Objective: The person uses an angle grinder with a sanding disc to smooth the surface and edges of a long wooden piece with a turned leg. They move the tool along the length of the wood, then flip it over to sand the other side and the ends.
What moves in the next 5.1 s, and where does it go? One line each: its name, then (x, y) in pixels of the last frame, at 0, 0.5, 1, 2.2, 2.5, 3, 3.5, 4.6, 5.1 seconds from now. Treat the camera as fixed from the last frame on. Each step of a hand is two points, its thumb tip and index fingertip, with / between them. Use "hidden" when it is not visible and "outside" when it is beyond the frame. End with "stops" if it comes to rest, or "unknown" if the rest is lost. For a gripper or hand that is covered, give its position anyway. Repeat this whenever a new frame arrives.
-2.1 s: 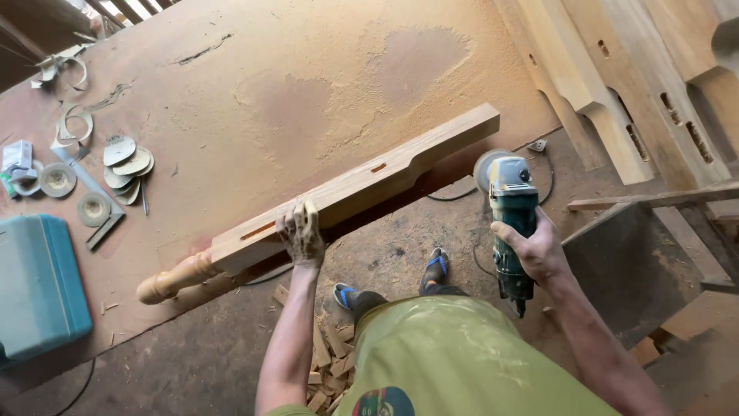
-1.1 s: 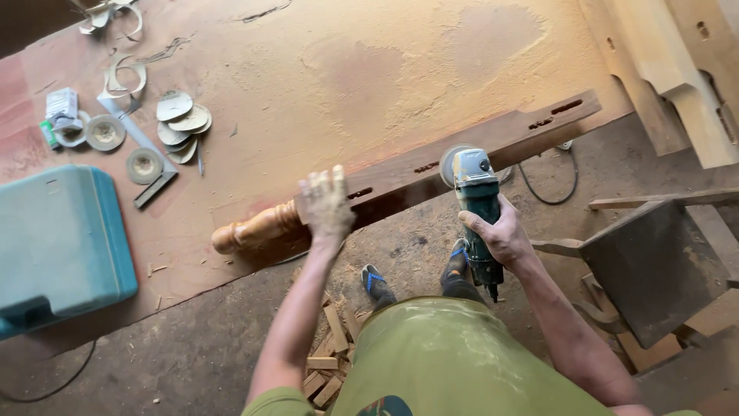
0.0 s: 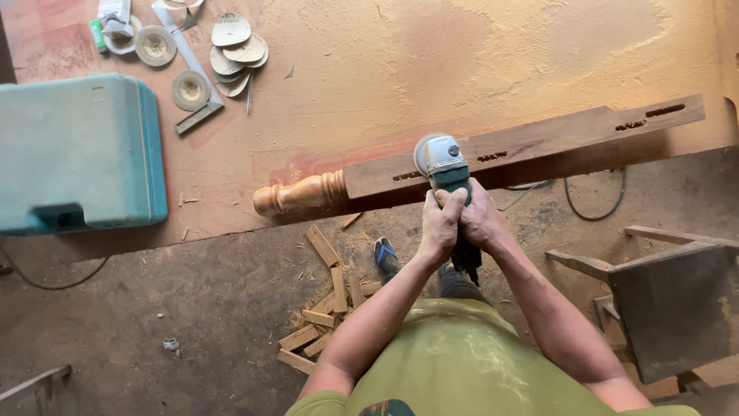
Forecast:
green angle grinder with sanding disc: (450, 191) (401, 200) (365, 209) (381, 207) (396, 206) (385, 199) (433, 196) (458, 189) (499, 183)
left hand: (466, 188)/(453, 194) (411, 197)/(406, 203) (376, 204)/(377, 211) (390, 203)/(387, 208) (405, 204)/(400, 207) (395, 198)/(389, 206) (443, 196)/(435, 203) (469, 191)/(458, 194) (504, 188)/(491, 194)
right hand: (441, 194)/(451, 193) (389, 205)/(399, 200) (360, 214)/(370, 208) (371, 215)/(385, 206) (383, 214)/(397, 208) (377, 204)/(385, 195) (427, 199)/(434, 194) (447, 194)/(456, 189) (499, 189)/(502, 187)

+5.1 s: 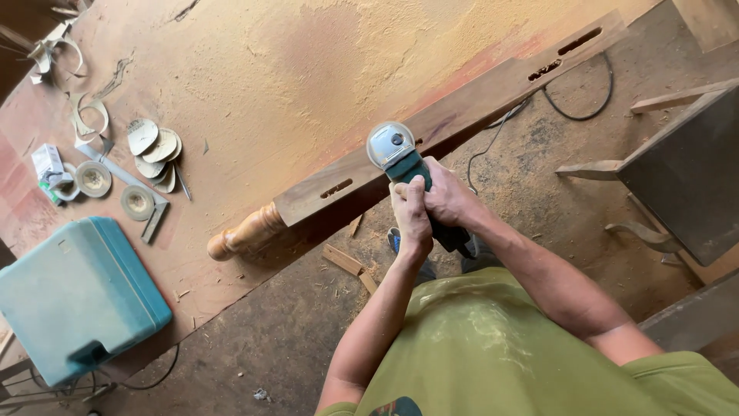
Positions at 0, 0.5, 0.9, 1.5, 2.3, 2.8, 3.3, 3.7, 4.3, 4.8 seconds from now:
green angle grinder with sanding disc: (411, 177) (459, 149) (494, 128) (550, 97) (471, 149) (446, 154) (537, 108) (573, 93) (538, 119) (585, 93)
left hand: (420, 178)/(415, 186) (467, 152)/(459, 162) (504, 130)/(493, 141) (564, 94)/(545, 109) (480, 146)/(469, 154) (454, 156)/(446, 162) (548, 109)/(532, 120) (590, 86)/(564, 102) (409, 108)/(398, 127) (410, 105)/(401, 125)
right hand: (406, 188)/(414, 180) (459, 159)/(464, 153) (494, 135)/(497, 128) (548, 102)/(542, 93) (464, 157)/(466, 146) (447, 164)/(453, 154) (540, 116)/(535, 108) (569, 97)/(565, 91) (523, 126)/(528, 116) (569, 99)/(575, 91)

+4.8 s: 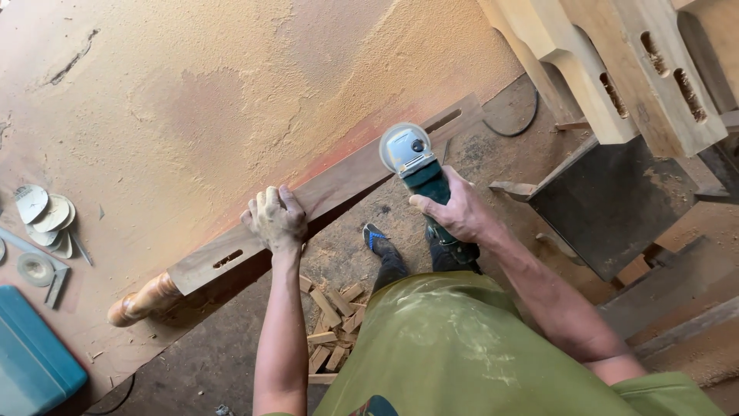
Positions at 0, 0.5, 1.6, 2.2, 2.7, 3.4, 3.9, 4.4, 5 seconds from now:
green angle grinder with sanding disc: (430, 188) (475, 166) (505, 156) (442, 190) (385, 217) (453, 180) (499, 160) (465, 179) (411, 213)
right hand: (410, 199)/(426, 181) (455, 170)/(470, 158) (486, 156)/(498, 143) (424, 198)/(439, 184) (367, 232)/(384, 212) (436, 189)/(450, 173) (479, 158)/(492, 148) (446, 182)/(458, 155) (394, 221)/(408, 203)

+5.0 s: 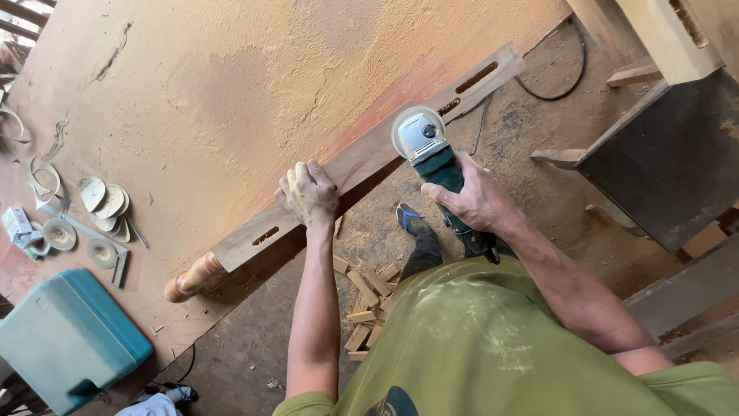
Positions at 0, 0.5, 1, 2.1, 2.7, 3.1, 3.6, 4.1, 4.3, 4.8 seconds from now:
green angle grinder with sanding disc: (443, 174) (396, 206) (519, 155) (379, 191) (354, 210) (331, 231) (305, 259) (278, 282) (271, 285) (250, 303)
left hand: (314, 160)/(313, 177) (305, 169)/(306, 180) (321, 160)/(314, 175) (347, 221)/(344, 206) (358, 200)/(361, 202) (332, 224)/(338, 222) (299, 253)/(309, 248) (276, 275)/(285, 266) (273, 279)/(281, 271) (255, 297)/(259, 287)
right hand: (425, 183)/(440, 165) (376, 219)/(393, 197) (493, 165)/(514, 146) (358, 199)/(381, 191) (344, 218)/(356, 208) (321, 242)/(331, 228) (297, 267)/(309, 253) (264, 295)/(278, 280) (258, 299)/(274, 285) (238, 319)/(255, 303)

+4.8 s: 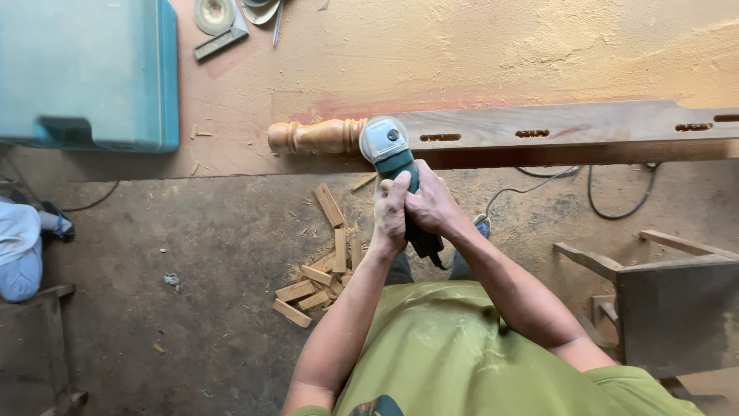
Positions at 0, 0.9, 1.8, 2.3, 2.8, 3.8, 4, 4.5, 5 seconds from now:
green angle grinder with sanding disc: (400, 177) (515, 181) (546, 182) outside outside outside (738, 320) (668, 257) (616, 230)
long wooden post with turned end: (520, 131) (520, 131) (520, 131) (502, 130) (542, 95) (530, 215) (527, 198) (528, 178) (519, 182)
left hand: (411, 176)/(407, 170) (527, 181)/(514, 178) (547, 178)/(528, 183) (718, 166)/outside outside (572, 251)/(598, 213) (555, 224)/(573, 194) (547, 199)/(557, 167) (533, 197)/(553, 165)
right hand: (391, 182)/(405, 181) (506, 185)/(510, 175) (530, 179)/(538, 174) outside outside (718, 330)/(727, 320) (700, 322)/(711, 313) (642, 259)/(652, 250) (597, 232)/(606, 225)

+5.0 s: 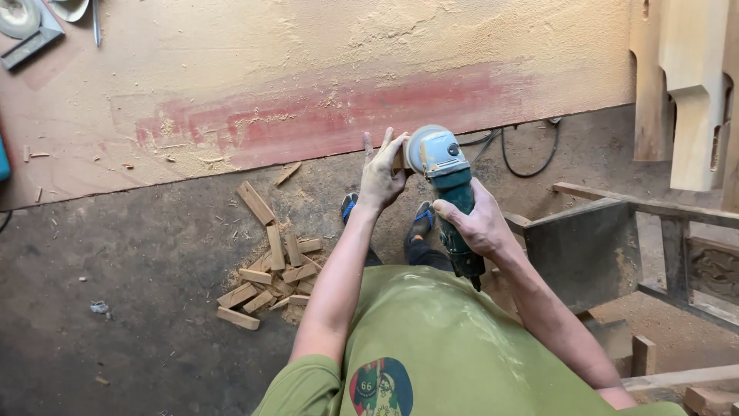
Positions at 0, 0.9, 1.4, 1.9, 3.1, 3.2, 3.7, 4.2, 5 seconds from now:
green angle grinder with sanding disc: (454, 196) (449, 196) (459, 195) (446, 190) (457, 196) (454, 198) (458, 207) (448, 206) (473, 204)
right hand: (435, 202)/(448, 193) (421, 203)/(436, 197) (436, 201)/(448, 192) (422, 200)/(433, 188) (440, 201)/(450, 192) (434, 205)/(445, 195) (439, 216)/(449, 205) (426, 217)/(437, 204) (450, 215)/(461, 208)

